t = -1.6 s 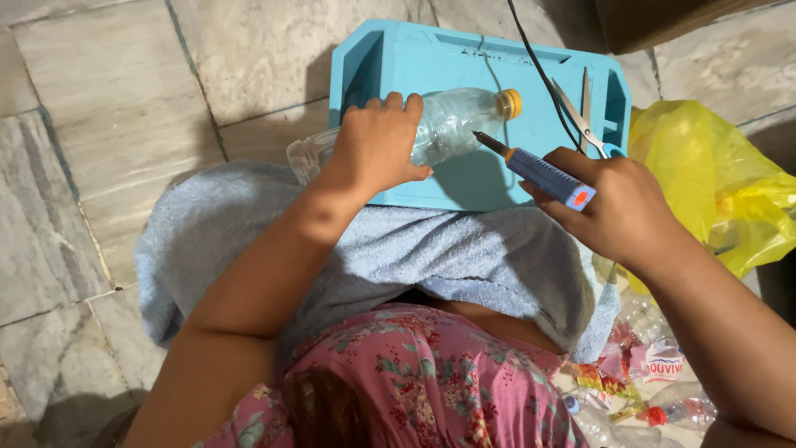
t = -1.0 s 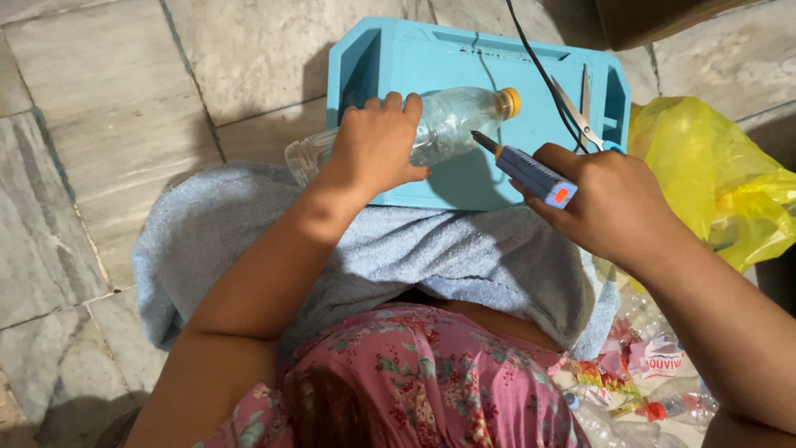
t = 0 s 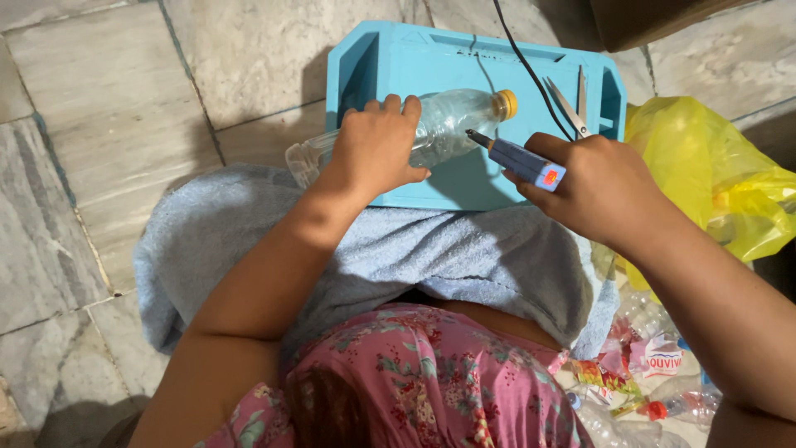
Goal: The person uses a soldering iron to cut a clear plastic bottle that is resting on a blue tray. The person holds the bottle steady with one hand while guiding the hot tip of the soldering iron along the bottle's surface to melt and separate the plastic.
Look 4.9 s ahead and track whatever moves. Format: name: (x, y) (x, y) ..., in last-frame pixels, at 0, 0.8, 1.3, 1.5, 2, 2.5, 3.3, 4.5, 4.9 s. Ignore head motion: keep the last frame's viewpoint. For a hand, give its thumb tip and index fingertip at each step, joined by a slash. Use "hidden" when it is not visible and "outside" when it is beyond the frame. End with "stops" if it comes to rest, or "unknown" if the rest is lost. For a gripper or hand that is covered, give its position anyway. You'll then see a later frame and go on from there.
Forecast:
blue-handled soldering iron: (512, 157) (513, 159) (586, 162) (567, 169) (547, 148) (543, 146) (523, 158) (511, 151) (512, 147)
left hand: (422, 177)/(407, 104) (430, 176)/(402, 113) (426, 163)/(398, 94) (428, 160)/(405, 90) (418, 162)/(400, 109) stops
right hand: (515, 182)/(523, 157) (522, 190)/(525, 154) (590, 196)/(597, 173) (577, 207)/(570, 177) (542, 176)/(552, 167) (538, 173)/(549, 164) (527, 184)/(528, 162) (520, 185)/(517, 149) (519, 178)/(517, 146)

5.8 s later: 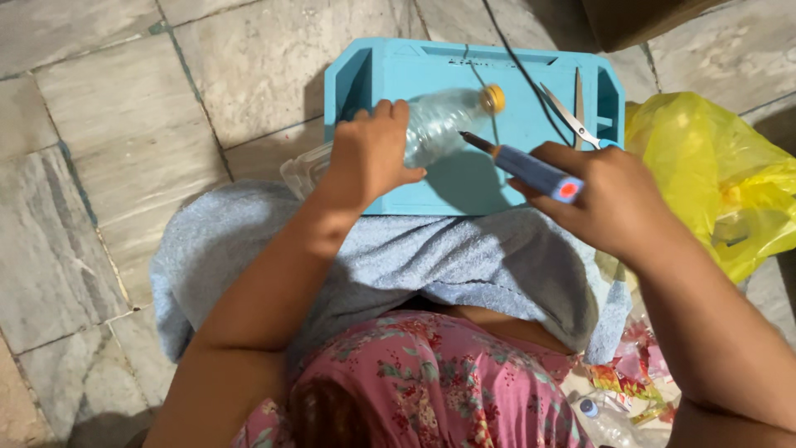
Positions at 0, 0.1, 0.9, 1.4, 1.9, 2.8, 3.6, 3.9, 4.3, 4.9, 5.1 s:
blue-handled soldering iron: (520, 164) (564, 162) (521, 151) (510, 153) (505, 149) (501, 142) (573, 139) (547, 153) (525, 141) (522, 140) (518, 141)
left hand: (417, 176)/(394, 121) (417, 171)/(395, 108) (415, 169)/(393, 111) (412, 172)/(397, 98) (414, 175)/(399, 100) (414, 177)/(399, 102) (413, 162)/(393, 97) (418, 164)/(397, 98) (415, 164)/(395, 103) (416, 162)/(400, 99) (414, 162)/(400, 98)
right hand: (532, 199)/(530, 164) (568, 198)/(571, 165) (520, 176)/(528, 167) (512, 180)/(514, 162) (509, 178)/(507, 158) (509, 171)/(500, 149) (579, 175)/(567, 142) (547, 184)/(537, 157) (521, 167)/(529, 154) stops

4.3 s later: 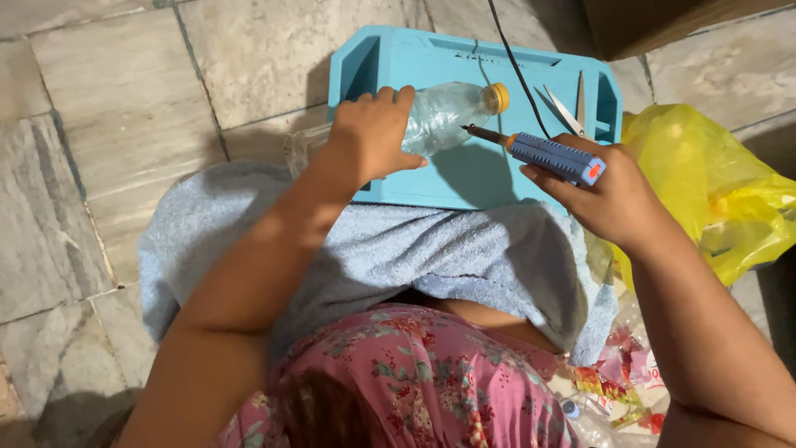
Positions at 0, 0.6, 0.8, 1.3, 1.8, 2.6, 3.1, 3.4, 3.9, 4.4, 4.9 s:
blue-handled soldering iron: (535, 149) (532, 148) (528, 149) (516, 151) (513, 151) (509, 147) (507, 146) (511, 148) (584, 147) (551, 151) (534, 150)
left hand: (418, 166)/(401, 102) (419, 164)/(406, 98) (417, 164)/(407, 97) (418, 168)/(407, 99) (419, 171)/(409, 95) (419, 170)/(408, 97) (416, 171)/(413, 99) (425, 174)/(408, 97) (430, 168)/(414, 100) (424, 148)/(404, 92) (418, 161)/(400, 99)
right hand: (530, 176)/(538, 163) (529, 175)/(538, 162) (528, 178)/(535, 161) (519, 180)/(517, 158) (520, 184)/(517, 155) (519, 179)/(514, 157) (513, 173)/(516, 155) (518, 178)/(522, 150) (592, 187)/(585, 152) (547, 178)/(552, 164) (528, 176)/(539, 166)

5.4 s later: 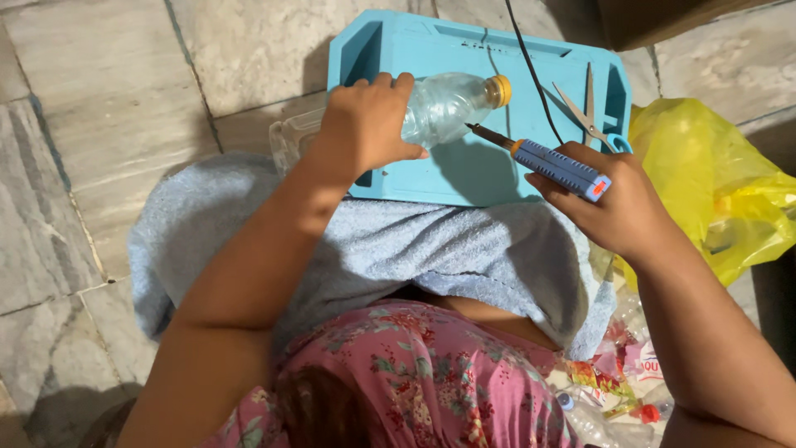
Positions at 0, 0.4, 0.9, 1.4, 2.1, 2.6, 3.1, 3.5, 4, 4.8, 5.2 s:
clear plastic bottle with yellow cap: (403, 115) (403, 115) (401, 116) (400, 118) (400, 118) (402, 115) (406, 112) (402, 105) (407, 113) (397, 134) (397, 137)
blue-handled soldering iron: (537, 158) (535, 156) (522, 162) (515, 167) (509, 161) (509, 152) (517, 139) (562, 133) (576, 137) (562, 153) (552, 159)
left hand: (420, 158)/(399, 92) (417, 163)/(399, 91) (413, 163)/(399, 89) (413, 163)/(397, 93) (412, 164)/(399, 92) (412, 163)/(400, 91) (422, 157)/(424, 49) (407, 142)/(431, 59) (423, 158)/(406, 88) (414, 170)/(410, 97) (419, 172)/(414, 99)
right hand: (538, 188)/(544, 172) (536, 185)/(544, 171) (523, 191)/(532, 175) (520, 200)/(525, 167) (518, 198)/(523, 163) (520, 190)/(521, 159) (519, 170)/(529, 152) (558, 168)/(564, 138) (566, 164)/(566, 150) (558, 178)/(563, 175) (552, 187)/(547, 167)

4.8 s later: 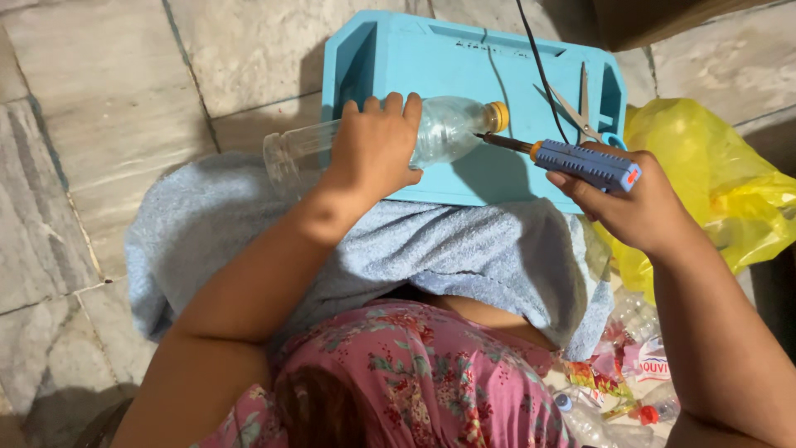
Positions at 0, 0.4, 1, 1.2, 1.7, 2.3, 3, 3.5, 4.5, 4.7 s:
clear plastic bottle with yellow cap: (396, 138) (395, 141) (394, 142) (395, 141) (394, 141) (394, 141) (394, 138) (394, 126) (383, 128) (382, 129)
blue-handled soldering iron: (560, 157) (550, 163) (539, 168) (537, 169) (530, 172) (521, 170) (533, 149) (663, 145) (537, 164) (539, 164)
left hand: (412, 174)/(409, 101) (418, 175)/(412, 103) (418, 176)/(412, 104) (418, 176)/(412, 104) (419, 177)/(411, 104) (419, 177)/(411, 105) (421, 177)/(414, 104) (421, 166)/(395, 92) (414, 169)/(389, 112) (414, 168)/(389, 113)
right hand: (556, 182)/(560, 178) (550, 190)/(544, 171) (547, 200)/(540, 176) (547, 201)/(539, 176) (542, 205)/(531, 174) (537, 197)/(537, 167) (546, 178)/(541, 160) (649, 179)/(647, 144) (532, 183)/(538, 188) (536, 185)/(540, 186)

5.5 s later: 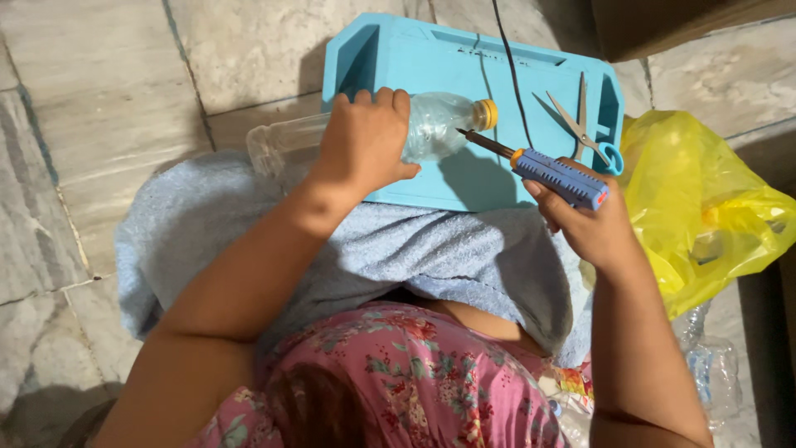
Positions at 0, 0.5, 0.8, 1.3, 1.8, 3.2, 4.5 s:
blue-handled soldering iron: (536, 167) (546, 167) (547, 164) (546, 165) (534, 164) (507, 171) (498, 169)
right hand: (532, 188)/(532, 184) (542, 186)/(543, 181) (543, 184)/(545, 179) (541, 186)/(544, 182) (529, 188)/(537, 183) (518, 202)/(516, 170) (515, 195)/(513, 164)

